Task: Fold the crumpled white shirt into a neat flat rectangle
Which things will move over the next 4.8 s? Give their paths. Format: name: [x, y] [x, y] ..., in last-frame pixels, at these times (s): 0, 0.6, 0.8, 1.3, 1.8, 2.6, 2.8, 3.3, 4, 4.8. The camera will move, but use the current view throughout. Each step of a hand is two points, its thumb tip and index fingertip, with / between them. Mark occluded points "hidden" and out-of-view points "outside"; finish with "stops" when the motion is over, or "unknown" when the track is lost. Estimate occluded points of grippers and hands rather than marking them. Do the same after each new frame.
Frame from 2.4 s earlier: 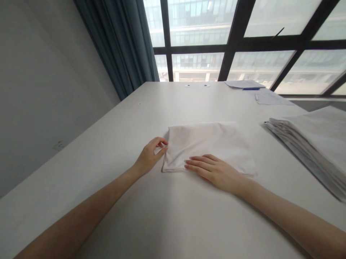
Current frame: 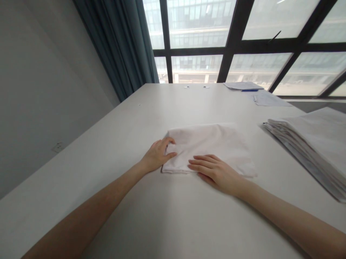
left hand: [176, 153]/[175, 145] [185, 169]/[191, 158] [185, 174]/[195, 162] [184, 171]/[190, 168] [180, 168]/[179, 171] [176, 165]/[182, 156] [175, 163]/[182, 159] [185, 174]/[180, 172] [170, 146]/[166, 146] [165, 143]/[162, 138]
right hand: [199, 175]/[188, 168] [208, 169]/[198, 166] [224, 163]/[220, 161] [242, 172]/[238, 170] [244, 173]/[237, 173] [246, 175]/[247, 179] [247, 166]/[250, 177] [238, 172]/[230, 168] [240, 167]/[232, 162] [238, 170]/[230, 163]

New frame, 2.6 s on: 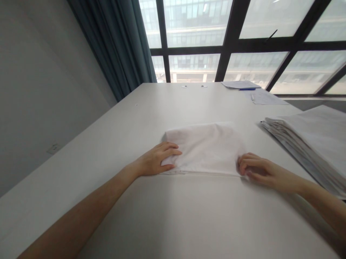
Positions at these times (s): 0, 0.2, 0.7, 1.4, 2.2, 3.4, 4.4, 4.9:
folded white shirt: [204, 146] [205, 147] [204, 147] [204, 146] [204, 147] [212, 167] stops
left hand: [174, 165]/[180, 156] [173, 163]/[180, 159] [183, 175]/[178, 172] [168, 146]/[164, 147] [163, 143]/[159, 139] [179, 158]/[187, 151] [181, 167]/[188, 152] [179, 162]/[183, 152]
right hand: [244, 174]/[245, 178] [245, 164]/[247, 176] [236, 171]/[228, 168] [237, 166]/[230, 161] [236, 169]/[228, 162] [226, 228]/[203, 205] [223, 188]/[210, 173] [234, 192]/[207, 183]

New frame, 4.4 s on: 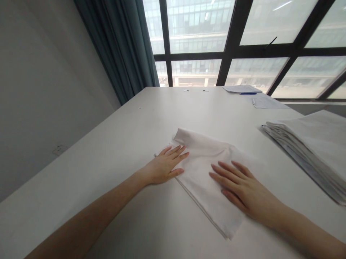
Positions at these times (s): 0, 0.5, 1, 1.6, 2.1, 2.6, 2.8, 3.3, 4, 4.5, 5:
folded white shirt: [211, 170] [210, 169] [206, 158] [214, 166] [214, 167] [215, 166] [213, 166] [214, 167] [218, 172] [216, 179] [217, 190]
left hand: [183, 170]/[189, 155] [180, 164]/[184, 154] [171, 156]/[180, 151] [174, 157]/[180, 150] [167, 149]/[173, 149] [168, 151]/[174, 147] [164, 149]/[172, 148] [165, 147]/[169, 142] [179, 155]/[180, 141] [178, 157]/[180, 143] [191, 154]/[187, 151]
right hand: [223, 191]/[210, 176] [234, 195]/[207, 185] [243, 166]/[228, 162] [228, 187]/[213, 176] [222, 203]/[204, 193] [208, 187]/[192, 183] [195, 193]/[179, 182] [192, 196]/[176, 183] [190, 199]/[177, 190] [216, 143]/[217, 140] [206, 150]/[207, 151]

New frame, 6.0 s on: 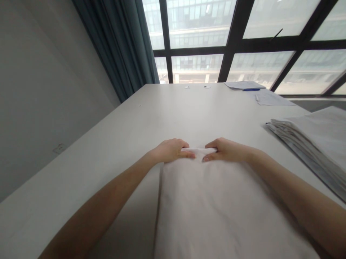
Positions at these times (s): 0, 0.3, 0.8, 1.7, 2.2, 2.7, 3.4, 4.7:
folded white shirt: [219, 204] [219, 203] [218, 202] [205, 188] [205, 186] [205, 187] [201, 166] [201, 168]
left hand: [197, 156]/[184, 157] [196, 156]/[183, 157] [195, 151]/[182, 157] [181, 144]/[175, 147] [204, 168]/[205, 147] [204, 169]/[204, 149] [201, 174]/[201, 154] [186, 210]/[192, 205]
right hand: [203, 161]/[208, 160] [198, 152]/[205, 159] [196, 151]/[210, 158] [222, 154]/[229, 157] [218, 153]/[228, 153] [220, 153]/[210, 147] [214, 146]/[208, 136] [243, 210]/[231, 208]

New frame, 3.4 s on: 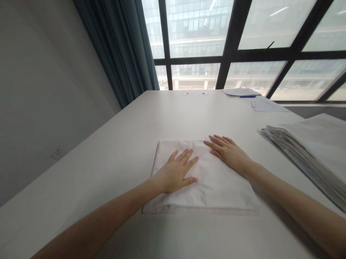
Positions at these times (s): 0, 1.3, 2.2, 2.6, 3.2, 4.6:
left hand: [198, 180]/[198, 159] [182, 214]/[188, 210] [186, 222]/[197, 212] [186, 219]/[198, 207] [181, 191]/[186, 191] [159, 161]/[163, 156]
right hand: [211, 151]/[205, 142] [237, 215]/[225, 213] [233, 195]/[227, 197] [236, 184]/[229, 176] [242, 168]/[241, 156] [240, 170]/[237, 156]

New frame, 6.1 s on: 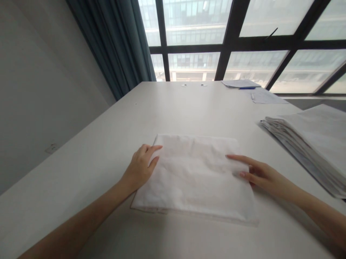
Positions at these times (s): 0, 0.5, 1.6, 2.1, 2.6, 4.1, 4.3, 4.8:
folded white shirt: [196, 172] [196, 172] [196, 173] [195, 173] [193, 159] stops
left hand: [157, 155]/[161, 147] [182, 209]/[178, 206] [181, 219]/[196, 223] [177, 217]/[190, 202] [177, 187]/[188, 183] [172, 193]/[185, 193] [172, 193]/[185, 194] [173, 187]/[179, 181]
right hand: [237, 173]/[228, 158] [240, 163]/[230, 158] [229, 192]/[212, 185] [239, 218]/[225, 217] [234, 181]/[227, 181] [233, 193]/[238, 198] [231, 195]/[226, 190] [235, 193]/[227, 194]

